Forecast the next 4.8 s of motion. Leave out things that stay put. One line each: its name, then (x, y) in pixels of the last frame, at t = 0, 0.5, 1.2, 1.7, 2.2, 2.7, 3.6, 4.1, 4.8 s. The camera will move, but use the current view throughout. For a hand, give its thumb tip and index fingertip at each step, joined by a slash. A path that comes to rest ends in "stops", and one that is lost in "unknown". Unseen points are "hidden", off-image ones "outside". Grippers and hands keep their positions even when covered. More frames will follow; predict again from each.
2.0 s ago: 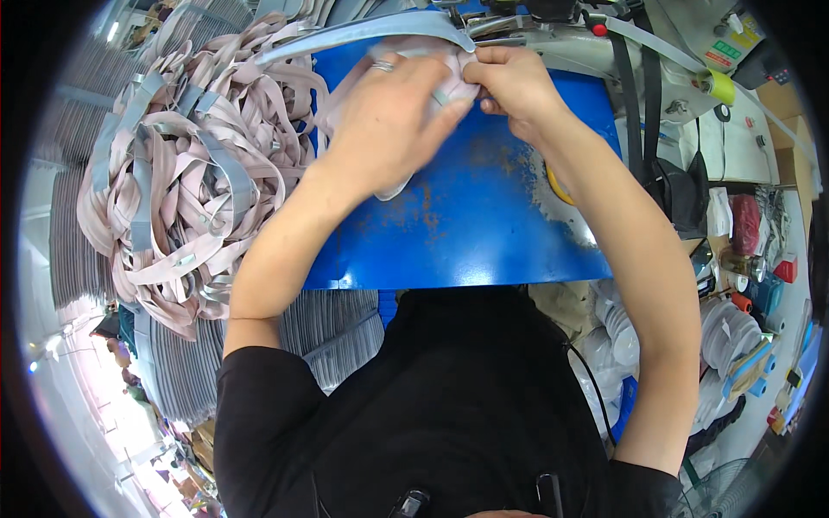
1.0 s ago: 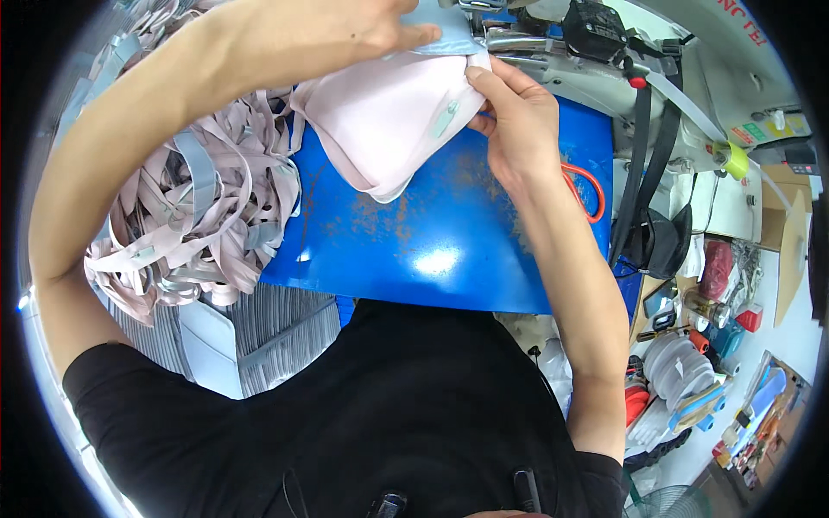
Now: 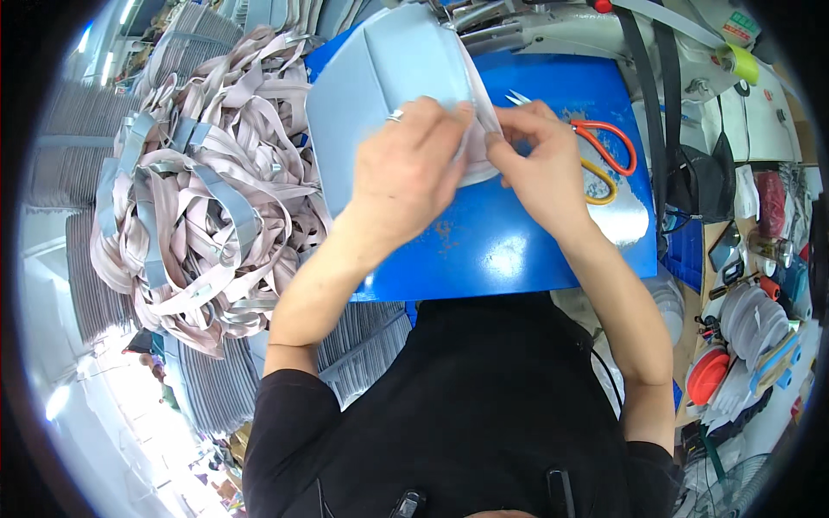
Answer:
light blue and pink fabric pouch: (389, 97) (360, 62) (360, 101) (366, 111) (371, 154) (377, 123) (393, 121) (353, 52) (363, 59)
left hand: (456, 148)/(470, 113) (450, 78)/(463, 53) (441, 133)/(471, 104) (357, 66)/(402, 41) (391, 74)/(407, 50) (463, 86)/(454, 56) (470, 186)/(493, 164) (430, 83)/(458, 56) (341, 81)/(420, 53)
right hand: (491, 144)/(484, 119) (458, 70)/(450, 63) (445, 71)/(450, 58) (458, 76)/(448, 58) (454, 55)/(447, 48) (467, 81)/(460, 61) (498, 163)/(485, 143) (460, 58)/(449, 56) (448, 70)/(457, 55)

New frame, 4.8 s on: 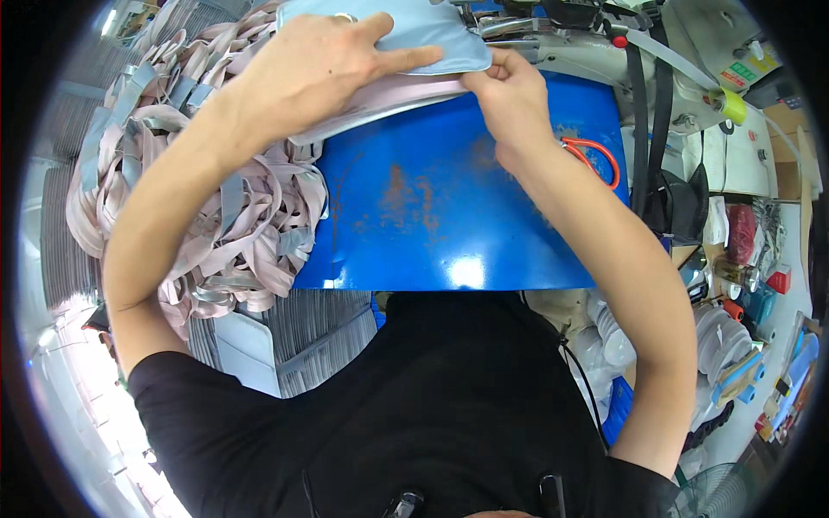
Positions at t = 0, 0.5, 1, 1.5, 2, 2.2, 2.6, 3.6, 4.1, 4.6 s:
light blue and pink fabric pouch: (389, 45) (403, 67) (347, 86) (371, 79) (387, 87) (367, 68) (402, 39) (304, 48) (326, 90) (410, 127)
left hand: (367, 62)/(449, 50) (390, 51)/(398, 34) (464, 98)/(467, 72) (468, 94)/(470, 63) (468, 133)/(483, 115) (467, 103)/(482, 86) (426, 64)/(454, 32) (435, 58)/(442, 45) (451, 64)/(454, 50) (495, 90)/(495, 67)
right hand: (464, 72)/(472, 59) (470, 59)/(468, 54) (480, 58)/(476, 51) (477, 95)/(480, 69) (487, 114)/(477, 105) (476, 82)/(466, 76) (468, 55)/(465, 51) (464, 60)/(467, 58) (472, 53)/(471, 55) (501, 77)/(505, 67)

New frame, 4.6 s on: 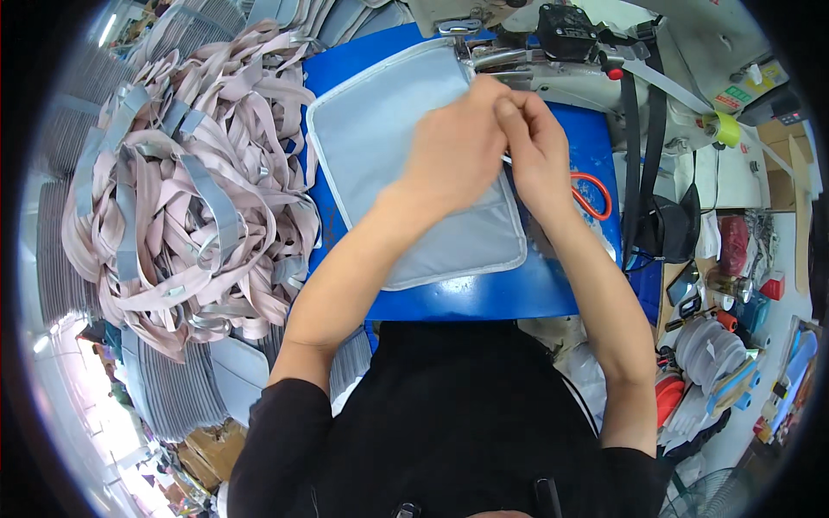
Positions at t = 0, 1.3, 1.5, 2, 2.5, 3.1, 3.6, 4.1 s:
light blue and pink fabric pouch: (402, 162) (386, 151) (392, 146) (389, 133) (383, 76) (391, 93) (371, 126) (376, 130)
scissors with red and yellow handles: (583, 192) (583, 192) (583, 192) (583, 192) (583, 192) (583, 192) (505, 199) (419, 163)
left hand: (487, 124)/(488, 100) (301, 144)/(306, 124) (303, 146)/(303, 125) (322, 176)/(303, 142) (312, 97)/(305, 75) (339, 152)/(322, 123) (333, 186)/(320, 164) (332, 183)/(322, 162)
right hand: (493, 110)/(497, 98) (598, 73)/(572, 77) (542, 90)/(523, 107) (493, 133)/(472, 110) (597, 98)/(595, 73) unknown

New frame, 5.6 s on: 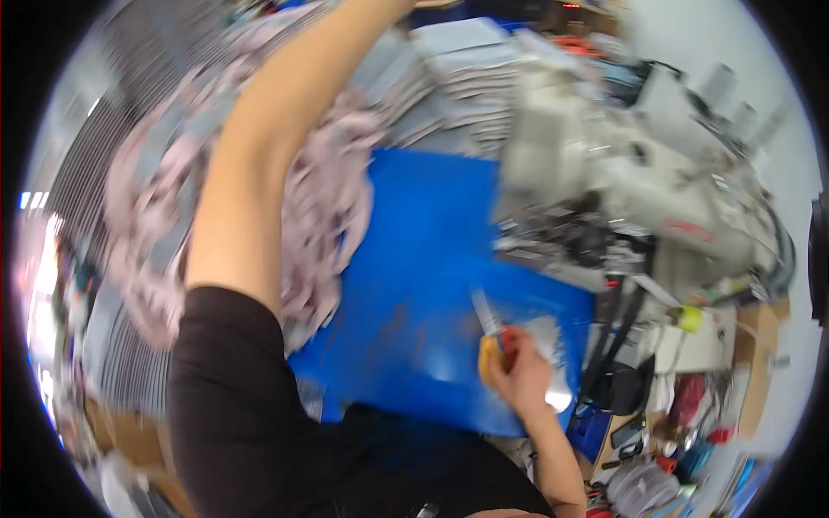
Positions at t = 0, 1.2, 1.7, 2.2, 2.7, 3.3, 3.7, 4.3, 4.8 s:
scissors with red and yellow handles: (495, 334) (495, 325) (512, 348) stops
pink zipper loop with blue-grey section: hidden (77, 183) (359, 350) (320, 315) (410, 338) (390, 330) (402, 334) (387, 365) (355, 425)
light blue panel with mesh pocket: hidden hidden hidden hidden hidden hidden (88, 137) (228, 197) (413, 377)
right hand: (493, 357)/(512, 330) (505, 333)/(515, 309) (428, 270)/(369, 252) (397, 309)/(391, 305) (467, 338)/(484, 314) (450, 301)/(458, 292) (486, 297)/(487, 262) (466, 356)/(454, 326) (447, 374)/(446, 352)

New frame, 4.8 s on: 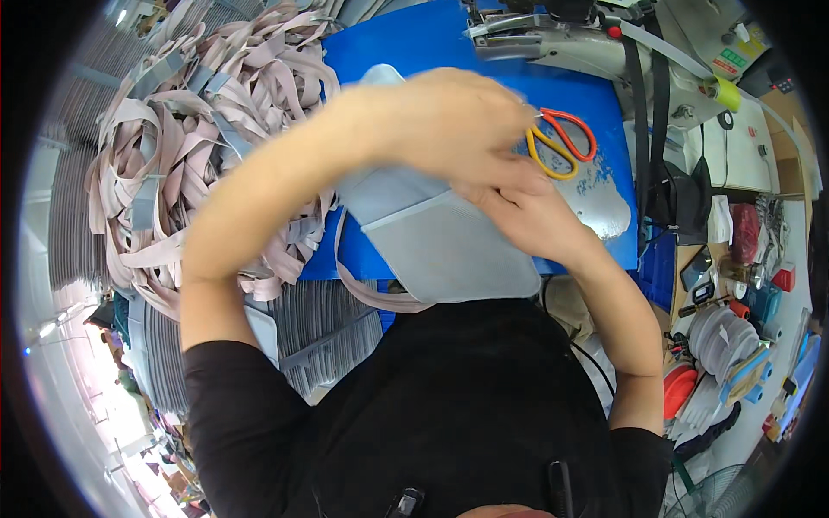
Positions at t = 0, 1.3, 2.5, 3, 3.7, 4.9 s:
pink zipper loop with blue-grey section: (376, 295) (386, 281) hidden hidden (461, 195) (446, 122)
light blue panel with mesh pocket: (434, 220) (401, 212) (415, 133) (418, 128) (430, 111) (425, 25)
left hand: (536, 173)/(515, 136) (365, 108)/(343, 105) (432, 12)/outside (434, 5)/outside (418, 80)/(432, 33) (394, 35)/(443, 27)
right hand: (466, 190)/(456, 164) (463, 181)/(461, 167) (475, 71)/(469, 75) (481, 61)/(474, 65) (486, 51)/(477, 55) (481, 58)/(470, 53)

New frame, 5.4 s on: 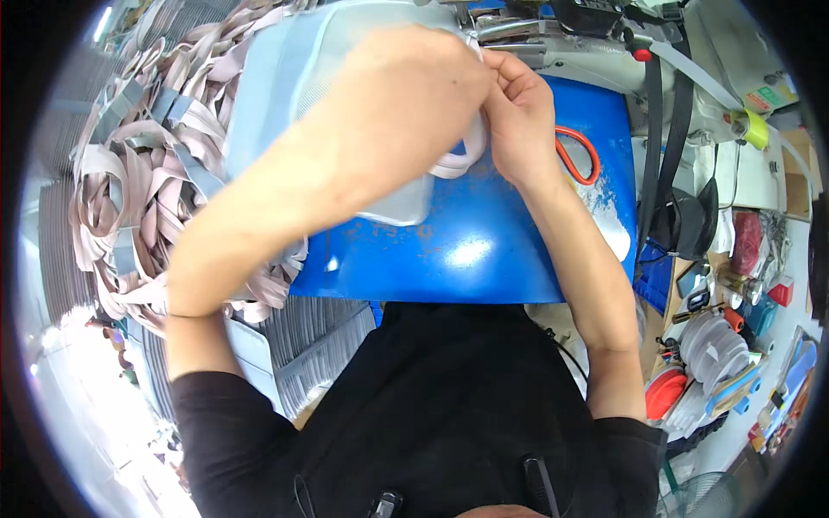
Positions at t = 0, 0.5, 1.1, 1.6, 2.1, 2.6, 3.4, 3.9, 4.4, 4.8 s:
pink zipper loop with blue-grey section: (456, 158) (484, 79) (451, 154) (447, 155) (448, 138) (462, 157) (488, 104) (445, 224) (425, 141) (434, 151)
light blue panel with mesh pocket: (337, 91) (419, 121) (403, 36) (410, 28) (423, 31) (362, 154) (424, 143) (400, 105) (423, 36) (433, 28)
left hand: (440, 84)/(453, 64) (404, 203)/(457, 153) (364, 76)/(444, 48) (368, 53)/(438, 21) (385, 60)/(420, 33) (434, 93)/(459, 49) (450, 250)/(484, 188) (384, 194)/(482, 154) (384, 71)/(456, 47) (390, 77)/(389, 61)
right hand: (469, 70)/(458, 59) (479, 97)/(466, 74) (473, 72)/(459, 56) (471, 69)/(459, 58) (470, 70)/(459, 60) (470, 71)/(463, 60) (478, 116)/(466, 91) (492, 131)/(476, 105) (471, 71)/(464, 54) (471, 71)/(462, 57)

